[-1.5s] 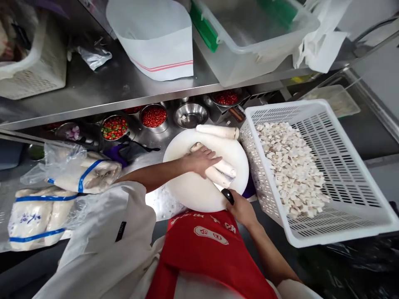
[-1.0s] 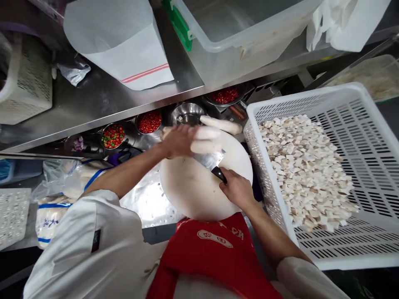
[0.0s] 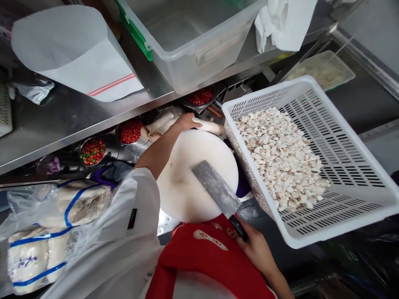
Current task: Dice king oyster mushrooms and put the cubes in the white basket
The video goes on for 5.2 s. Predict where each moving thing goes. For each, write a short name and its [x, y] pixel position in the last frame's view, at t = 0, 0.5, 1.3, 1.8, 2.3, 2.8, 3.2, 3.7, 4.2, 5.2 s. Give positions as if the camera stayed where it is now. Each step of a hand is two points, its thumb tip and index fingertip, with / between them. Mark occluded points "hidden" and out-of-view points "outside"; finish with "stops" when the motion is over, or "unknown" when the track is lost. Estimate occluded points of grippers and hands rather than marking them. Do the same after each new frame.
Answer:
cleaver with black handle: [218, 191] [232, 201] [196, 187] [191, 186] [192, 202] [190, 198] [190, 196] [175, 182] [194, 186] [176, 185]
single king oyster mushroom: [207, 126] [198, 133] [180, 178] [185, 181] [185, 186] [185, 190] [186, 190] [185, 188] [188, 188] [188, 185]
left hand: [201, 126]/[197, 121] [180, 130]/[179, 137] [170, 185]/[161, 181] [179, 197]/[178, 189] [181, 195]/[177, 188] [181, 195]/[175, 190] stops
right hand: [240, 236]/[232, 218] [240, 246]/[239, 234] [224, 220]/[216, 211] [219, 214]/[215, 202] [219, 234]/[216, 223] [223, 230]/[217, 218] [222, 229]/[215, 218] [202, 208]/[200, 201] [222, 221]/[218, 213] [200, 211]/[198, 203]

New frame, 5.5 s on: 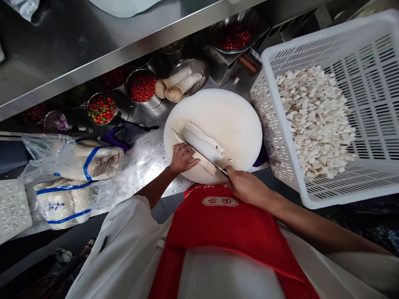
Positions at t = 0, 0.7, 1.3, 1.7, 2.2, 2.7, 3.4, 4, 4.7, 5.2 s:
cleaver with black handle: [203, 154] [215, 167] [211, 165] [204, 159] [197, 153] [210, 159] [239, 155] [242, 156] [213, 160] [204, 153]
single king oyster mushroom: [201, 151] [201, 149] [199, 150] [200, 150] [201, 148] [200, 147] [201, 143] [201, 150] [197, 155] [198, 155]
left hand: [199, 160]/[194, 153] [200, 165]/[195, 157] [201, 166]/[196, 158] [200, 166]/[195, 158] [201, 164]/[196, 155] [201, 168]/[199, 162] [204, 160]/[208, 149] [197, 165]/[205, 154] [204, 173]/[199, 161] [207, 175]/[201, 162]
right hand: [232, 182]/[226, 175] [252, 203]/[244, 192] [246, 198]/[240, 192] [232, 185]/[229, 181] [221, 174]/[217, 165] [241, 189]/[234, 181] [262, 198]/[257, 185] [261, 199]/[255, 188] [242, 184]/[235, 177] [235, 177]/[228, 169]

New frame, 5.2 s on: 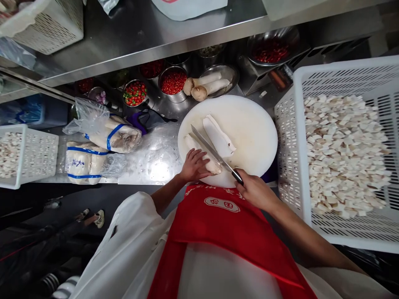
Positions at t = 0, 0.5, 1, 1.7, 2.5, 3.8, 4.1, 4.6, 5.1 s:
cleaver with black handle: [213, 151] [219, 151] [220, 150] [219, 150] [216, 161] [215, 161] [207, 153] [211, 158] [207, 157]
left hand: [210, 174]/[208, 160] [204, 164]/[212, 155] [203, 165]/[209, 154] [204, 164]/[212, 155] [211, 167]/[209, 160] stops
right hand: [237, 181]/[233, 173] [239, 181]/[236, 173] [239, 182]/[236, 174] [238, 182]/[236, 174] [248, 196]/[241, 187] [241, 191]/[238, 187] [228, 178]/[227, 175] [237, 189]/[234, 184] [227, 185]/[225, 178]

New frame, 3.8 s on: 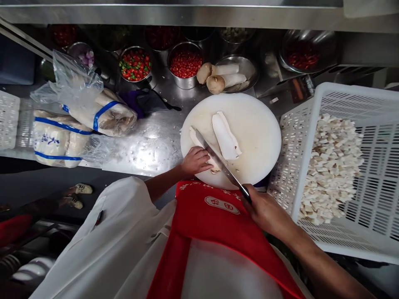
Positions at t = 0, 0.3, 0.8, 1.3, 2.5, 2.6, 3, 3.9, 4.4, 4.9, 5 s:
cleaver with black handle: [219, 163] [210, 152] [216, 159] [209, 156] [213, 170] [213, 161] [232, 148] [219, 159] [219, 147] [211, 152] [210, 149]
single king oyster mushroom: [211, 150] [211, 149] [210, 150] [210, 148] [187, 69] [184, 106] [211, 148] [210, 150] [210, 149] [216, 145] [216, 144]
left hand: [212, 168]/[209, 159] [212, 168]/[208, 160] [210, 167]/[207, 161] [209, 168]/[208, 161] [188, 82]/[179, 65] [185, 106]/[179, 92] [209, 165]/[214, 156] [215, 170]/[211, 160] [213, 170]/[210, 162] [212, 170]/[212, 166] [212, 170]/[212, 166]
right hand: [244, 198]/[239, 193] [229, 182]/[227, 178] [240, 196]/[236, 189] [226, 188]/[224, 180] [238, 204]/[229, 196] [235, 194]/[228, 185] [245, 185]/[242, 173] [238, 193]/[234, 183] [232, 186]/[230, 176] [228, 187]/[225, 177] [227, 184]/[224, 175]

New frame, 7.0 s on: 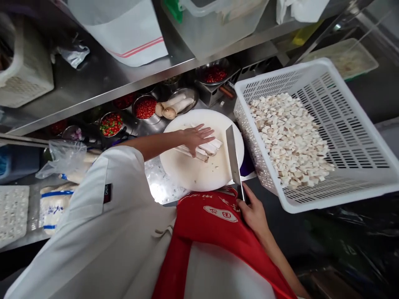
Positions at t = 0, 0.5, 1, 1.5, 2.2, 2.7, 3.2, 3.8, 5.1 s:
cleaver with black handle: [234, 158] [233, 154] [218, 142] [202, 145] [200, 145] [198, 149] [200, 144] [200, 151] [196, 154]
single king oyster mushroom: [203, 146] [196, 151] [189, 148] [186, 149] [185, 153] [183, 155] [189, 155] [184, 156] [184, 156]
left hand: [194, 157]/[213, 140] [191, 166]/[202, 146] [197, 161]/[182, 142] [195, 161]/[179, 142] [196, 162]/[183, 143] [197, 160]/[184, 142] [196, 162]/[186, 145] [196, 162]/[182, 145] [191, 168]/[176, 152]
right hand: [238, 198]/[238, 183] [243, 191]/[239, 176] [236, 169]/[228, 155] [223, 168]/[214, 155] [217, 168]/[211, 156] [218, 171]/[216, 166] [211, 166]/[217, 168] [218, 174]/[217, 169] [213, 177]/[212, 172]

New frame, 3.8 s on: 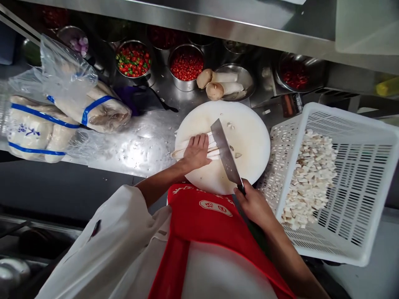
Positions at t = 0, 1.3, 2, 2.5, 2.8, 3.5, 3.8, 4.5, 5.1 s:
cleaver with black handle: [226, 154] [220, 155] [207, 146] [205, 146] [210, 143] [205, 157] [194, 147] [220, 162] [213, 161]
single king oyster mushroom: [203, 148] [202, 148] [204, 143] [203, 143] [200, 146] [201, 145] [206, 140] [219, 138] [218, 139]
left hand: [211, 160]/[208, 135] [203, 162]/[197, 139] [201, 159]/[195, 140] [198, 160]/[192, 142] [195, 163]/[188, 142] [192, 168]/[193, 157] [191, 164]/[192, 156] [206, 163]/[203, 157] [202, 164]/[201, 160]
right hand: [235, 189]/[233, 181] [228, 188]/[226, 181] [218, 176]/[216, 168] [215, 178]/[214, 172] [216, 181]/[215, 174] [214, 193]/[213, 185] [203, 177]/[202, 171] [234, 199]/[229, 192] [226, 195]/[222, 187]

